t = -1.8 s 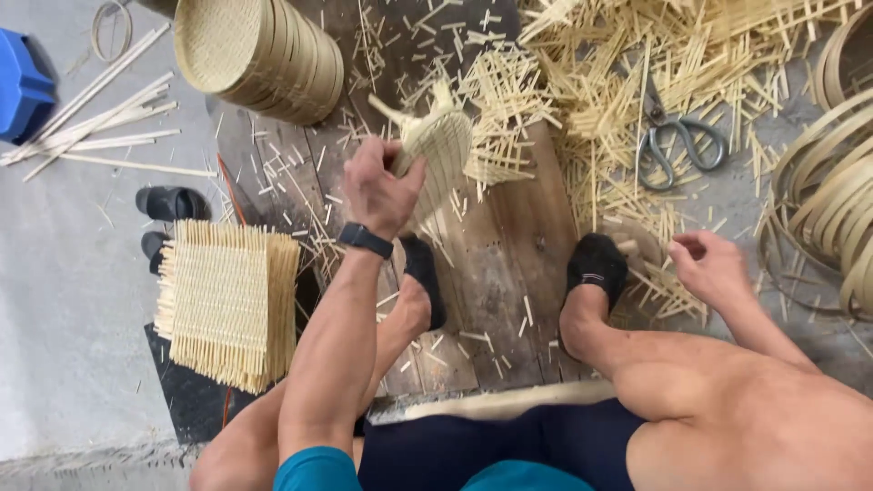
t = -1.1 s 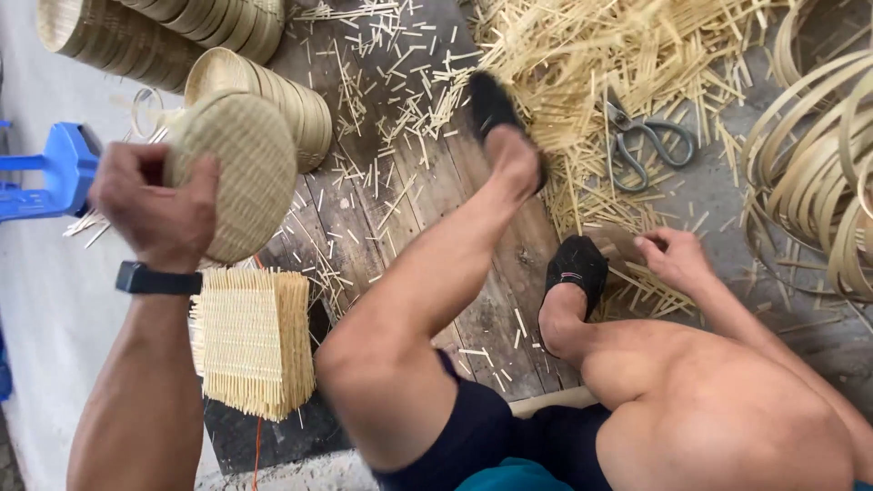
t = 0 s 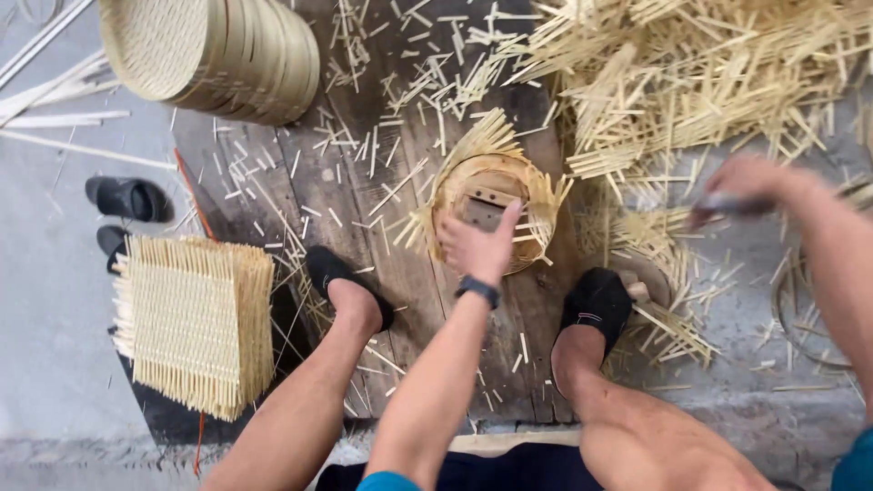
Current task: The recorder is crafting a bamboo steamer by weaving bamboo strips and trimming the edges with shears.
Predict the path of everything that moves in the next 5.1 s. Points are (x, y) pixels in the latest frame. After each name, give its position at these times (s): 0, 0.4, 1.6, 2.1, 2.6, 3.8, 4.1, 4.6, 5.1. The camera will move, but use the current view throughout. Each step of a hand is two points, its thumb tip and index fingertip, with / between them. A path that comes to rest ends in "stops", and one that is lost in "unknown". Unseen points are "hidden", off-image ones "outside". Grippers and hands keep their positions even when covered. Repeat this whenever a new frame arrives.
large metal shears: (723, 207) (726, 94) (604, 175) (608, 176) (606, 183) (603, 190) (595, 179) (591, 179) (597, 188)
round woven bamboo tray: (491, 207) (489, 196) (518, 213) (515, 218) (519, 222) (509, 224) (514, 223) (522, 224) (514, 226)
round wooden mold with block handle: (488, 206) (489, 194) (521, 212) (519, 221) (521, 222) (511, 224) (515, 225) (523, 226) (515, 230)
frayed woven bamboo offcut: hidden hidden hidden hidden hidden (477, 183) (499, 169) (526, 162) (581, 183)
left hand: (516, 207)/(441, 207) (524, 212)/(462, 172) (526, 249)/(501, 168) (505, 264)/(535, 188) (537, 255)/(482, 189) (539, 237)/(461, 200) (536, 253)/(479, 188) (533, 260)/(491, 187) (515, 269)/(518, 192)
right hand: (698, 220)/(713, 209) (707, 120)/(744, 148) (618, 182)/(654, 173) (629, 191)/(652, 180) (608, 207)/(649, 180) (618, 206)/(640, 177) (632, 195)/(642, 192) (605, 201)/(638, 167) (632, 202)/(642, 188)

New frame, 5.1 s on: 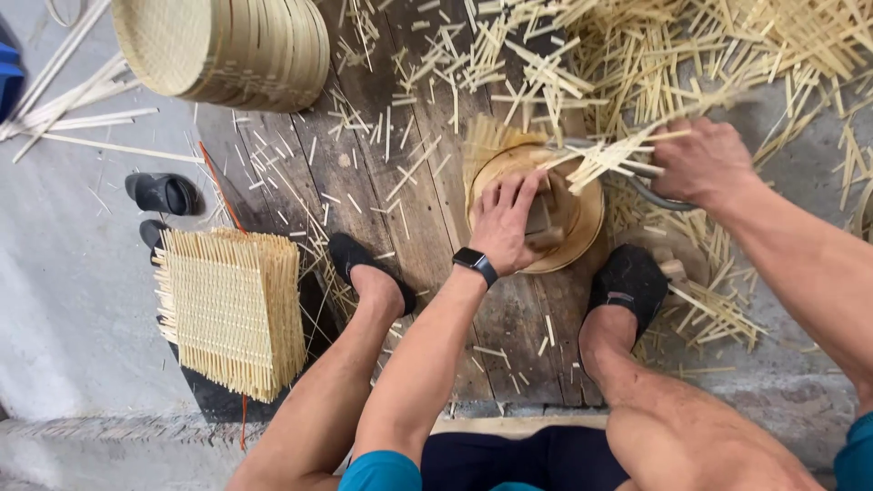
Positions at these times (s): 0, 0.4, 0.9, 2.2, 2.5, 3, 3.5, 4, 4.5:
large metal shears: (628, 161) (637, 176) (655, 170) (865, 147) (769, 135) (703, 145) (667, 107) (692, 144) (692, 144)
round woven bamboo tray: (536, 206) (535, 207) (538, 203) (539, 198) (531, 200) (537, 210) (548, 222) (564, 222) (563, 216)
round wooden mold with block handle: (537, 210) (538, 208) (540, 205) (539, 198) (532, 199) (532, 213) (541, 226) (555, 227) (557, 219)
frayed woven bamboo offcut: (611, 155) (616, 149) (644, 138) hidden hidden hidden hidden hidden hidden
left hand: (539, 250)/(540, 170) (535, 253)/(563, 178) (538, 230)/(550, 166) (548, 222)/(517, 164) (542, 217)/(509, 159) (490, 170)/(462, 153) (503, 166)/(500, 162) (555, 158)/(544, 156) (490, 198)/(488, 201)
right hand: (667, 174)/(679, 158) (663, 172)/(681, 162) (671, 164)/(692, 143) (871, 195)/outside (808, 165)/(808, 147) (681, 153)/(700, 148) (675, 128)/(690, 134) (614, 195)/(618, 194) (621, 225)/(622, 225)

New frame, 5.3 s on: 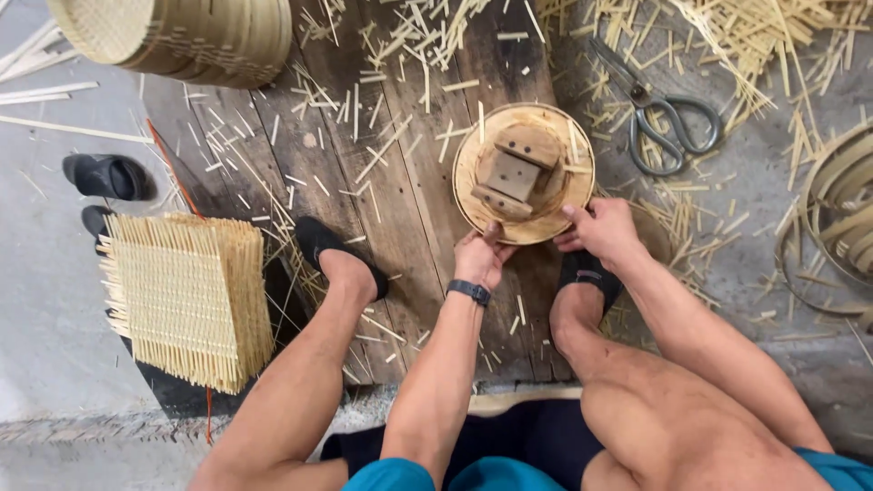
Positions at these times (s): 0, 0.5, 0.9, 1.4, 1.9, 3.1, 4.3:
round woven bamboo tray: (524, 173) (513, 181) (489, 173) (452, 178) (333, 20) (124, 5) (124, 5)
round wooden mold with block handle: (518, 173) (542, 178) (546, 193) (641, 178) (629, 173) (523, 152) (506, 154)
square woven bamboo mat: (172, 297) (172, 297) (172, 297) (172, 297) (172, 297) (172, 297) (156, 228)
left hand: (497, 223)/(505, 219) (486, 200)/(487, 172) (440, 179)/(458, 171) (462, 157)/(429, 142) (361, 122)/(368, 95) (465, 172)/(465, 160) (195, 225)/(191, 214)
right hand: (566, 209)/(560, 215) (522, 204)/(577, 151) (556, 201)/(545, 181) (680, 197)/(648, 159) (656, 190)/(635, 154) (571, 153)/(537, 150) (598, 166)/(596, 166)

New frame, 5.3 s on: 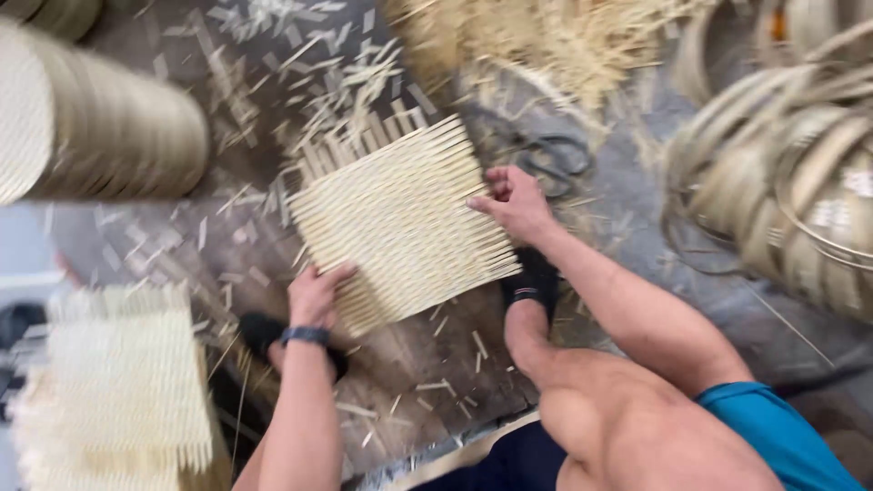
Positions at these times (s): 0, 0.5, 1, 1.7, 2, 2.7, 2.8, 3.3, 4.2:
thin bamboo hoop: hidden (870, 125) (603, 186) (466, 324) (453, 251) (409, 276) (395, 262) (411, 231) (415, 232)
left hand: (355, 267)/(349, 256) (307, 266)/(264, 263) (378, 216)/(352, 165) (268, 250)/(345, 304) (270, 256)/(332, 259) (322, 240)/(317, 267) (301, 236)/(314, 260) (353, 255)/(344, 248) (363, 266)/(352, 262)
right hand: (478, 204)/(491, 179) outside outside/(737, 6) (365, 266)/(379, 265) (353, 236)/(369, 193) (425, 195)/(459, 227) (443, 166)/(448, 210) (454, 204)/(444, 181) (459, 191)/(461, 183)

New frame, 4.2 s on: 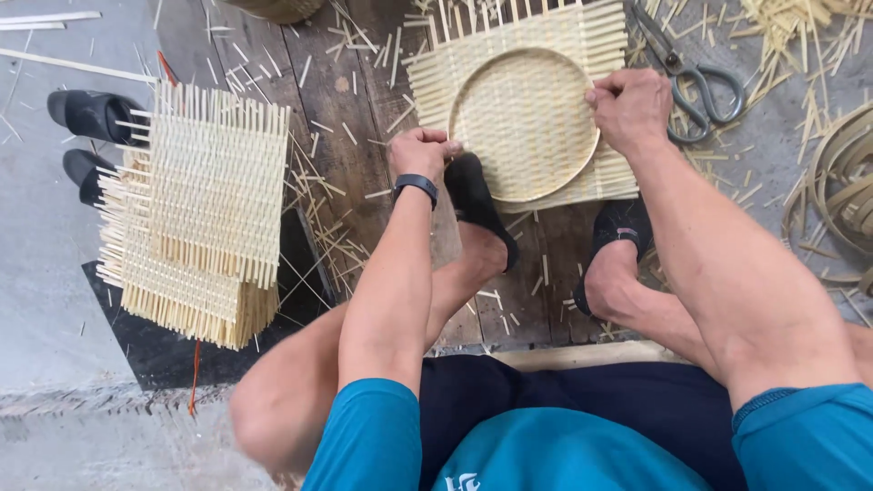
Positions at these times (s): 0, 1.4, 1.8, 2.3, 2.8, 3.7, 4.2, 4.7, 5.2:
large metal shears: (682, 76) (682, 76) (682, 76) (682, 76) (641, 79) (593, 95) (601, 94) (605, 94) (593, 97)
round wooden mold with block handle: hidden hidden hidden hidden (481, 110) (522, 121) (536, 124) (525, 118) (530, 120)
square woven bamboo mat: (522, 112) (510, 90) (503, 103) (524, 46) (499, 98) (538, 106) (548, 112) (536, 104) (544, 98)
thin bamboo hoop: (524, 124) (513, 121) (506, 116) (516, 57) (487, 108) (525, 121) (533, 124) (522, 118) (526, 118)
left hand: (454, 145)/(443, 138) (476, 49)/(479, 45) (479, 48)/(477, 61) (510, 48)/(491, 13) (451, 135)/(441, 119) (541, 158)/(528, 72) (529, 164)/(555, 78) (503, 170)/(570, 108) (534, 144)/(549, 61)
right hand: (591, 92)/(597, 84) (483, 169)/(473, 114) (508, 36)/(507, 39) outside (647, 124)/(669, 92) (600, 119)/(633, 93) (625, 102)/(647, 88) (636, 106)/(643, 98) (621, 118)/(634, 93)

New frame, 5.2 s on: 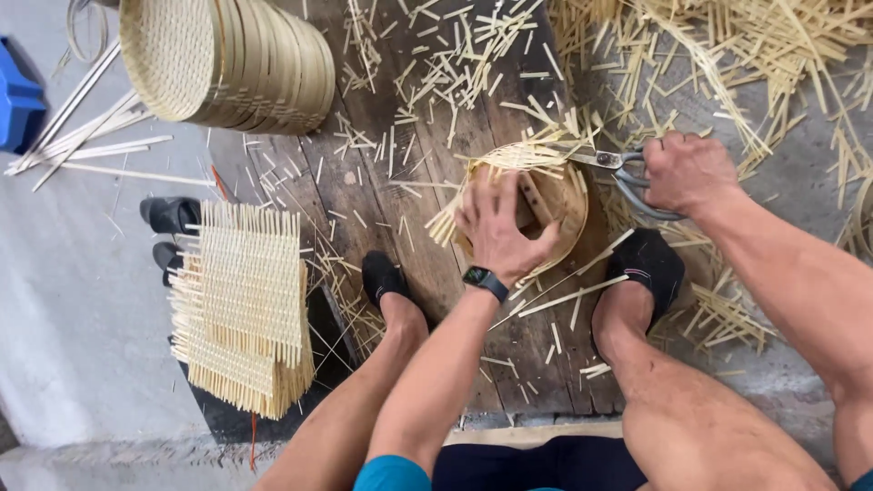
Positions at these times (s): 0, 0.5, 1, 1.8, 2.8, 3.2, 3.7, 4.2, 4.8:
large metal shears: (614, 162) (616, 159) (628, 168) (625, 169) (635, 167) (637, 164) (614, 162) (624, 161) (667, 92)
square woven bamboo mat: (520, 209) (527, 204) (526, 204) (526, 211) (526, 199) (529, 199) (537, 208) (526, 208) (530, 210)
frayed woven bamboo offcut: hidden (546, 153) (554, 150) (611, 138) (617, 122) (608, 116) (592, 121) (604, 119) (629, 88)
left hand: (538, 229)/(536, 159) (558, 219)/(519, 162) (561, 219)/(514, 167) (550, 251)/(541, 167) (574, 217)/(514, 160) (561, 219)/(537, 163) (554, 246)/(562, 191) (546, 239)/(563, 216) (547, 253)/(560, 243)
right hand: (649, 181)/(664, 153) (648, 172)/(665, 149) (640, 175)/(669, 158) (656, 168)/(667, 150) (657, 173)/(672, 148) (651, 164)/(673, 151) (632, 172)/(659, 128) (644, 165)/(662, 154) (703, 115)/(715, 122)

